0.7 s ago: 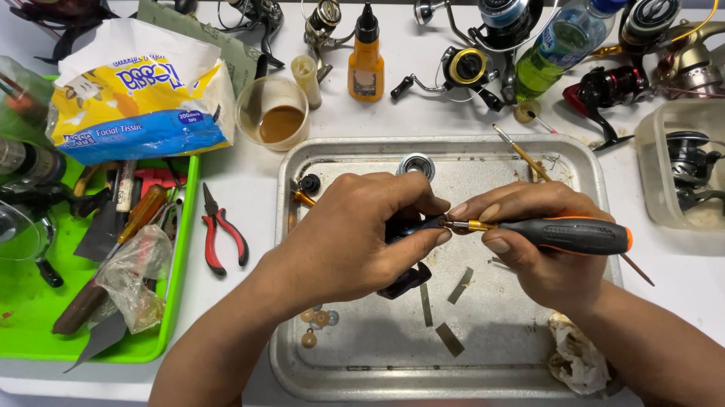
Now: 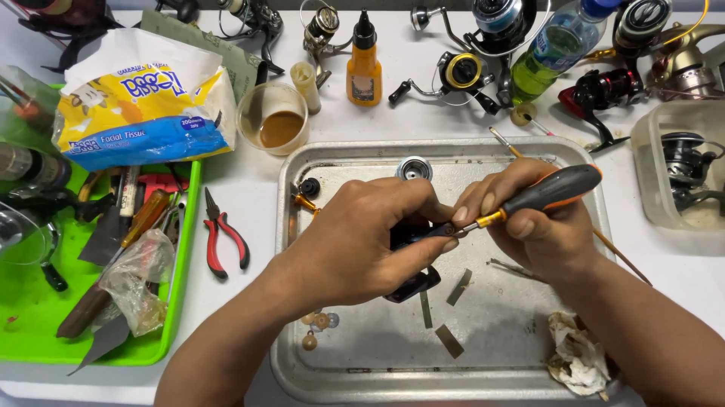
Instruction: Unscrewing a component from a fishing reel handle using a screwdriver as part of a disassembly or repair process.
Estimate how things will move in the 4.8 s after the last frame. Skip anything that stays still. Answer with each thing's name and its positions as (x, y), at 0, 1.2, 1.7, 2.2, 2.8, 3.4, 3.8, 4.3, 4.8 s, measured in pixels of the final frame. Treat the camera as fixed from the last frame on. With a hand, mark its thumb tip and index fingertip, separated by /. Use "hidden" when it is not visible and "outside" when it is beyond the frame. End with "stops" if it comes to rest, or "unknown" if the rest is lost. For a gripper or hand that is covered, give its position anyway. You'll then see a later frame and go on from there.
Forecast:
black and orange screwdriver: (528, 200) (580, 291) (545, 283) (519, 280) (485, 272) (534, 256) (528, 265) (507, 275) (499, 281)
dark blue fishing reel body: (408, 256) (417, 281) (414, 264) (415, 238) (416, 222) (416, 230) (405, 240) (401, 239) (401, 252)
left hand: (450, 245)/(439, 228) (454, 281)/(459, 261) (450, 259)/(445, 241) (448, 233)/(444, 216) (437, 212)/(434, 204) (449, 211)/(430, 201) (448, 225)/(441, 204) (444, 224)/(435, 207) (442, 225)/(420, 221)
right hand: (516, 228)/(491, 206) (536, 283)/(513, 276) (494, 265)/(483, 256) (469, 241)/(473, 246) (448, 235)/(458, 232) (497, 230)/(509, 214) (493, 260)/(499, 230) (471, 259)/(477, 238) (462, 263)/(471, 239)

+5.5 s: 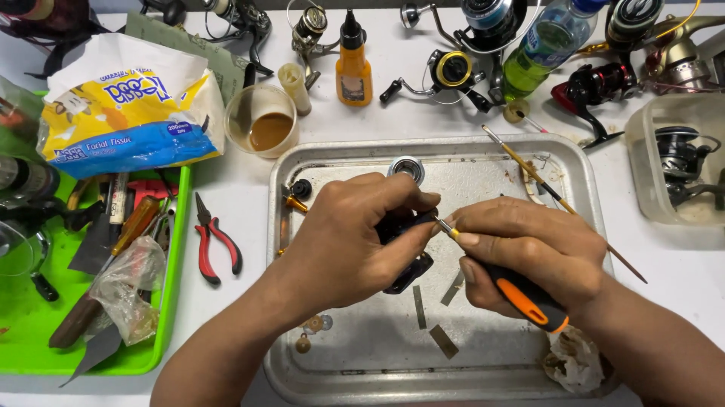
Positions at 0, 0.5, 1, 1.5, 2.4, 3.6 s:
black and orange screwdriver: (501, 278) (488, 289) (485, 281) (497, 287) (493, 284) (497, 291)
dark blue fishing reel body: (397, 246) (391, 270) (392, 274) (388, 267) (389, 259) (390, 256)
left hand: (433, 228)/(429, 213) (433, 237)/(426, 230) (437, 235)/(430, 228) (438, 233)/(422, 227) stops
right hand: (460, 259)/(467, 236) (460, 279)/(466, 257) (460, 268)/(464, 246) (470, 275)/(472, 248) (452, 266)/(453, 246) (464, 269)/(465, 254)

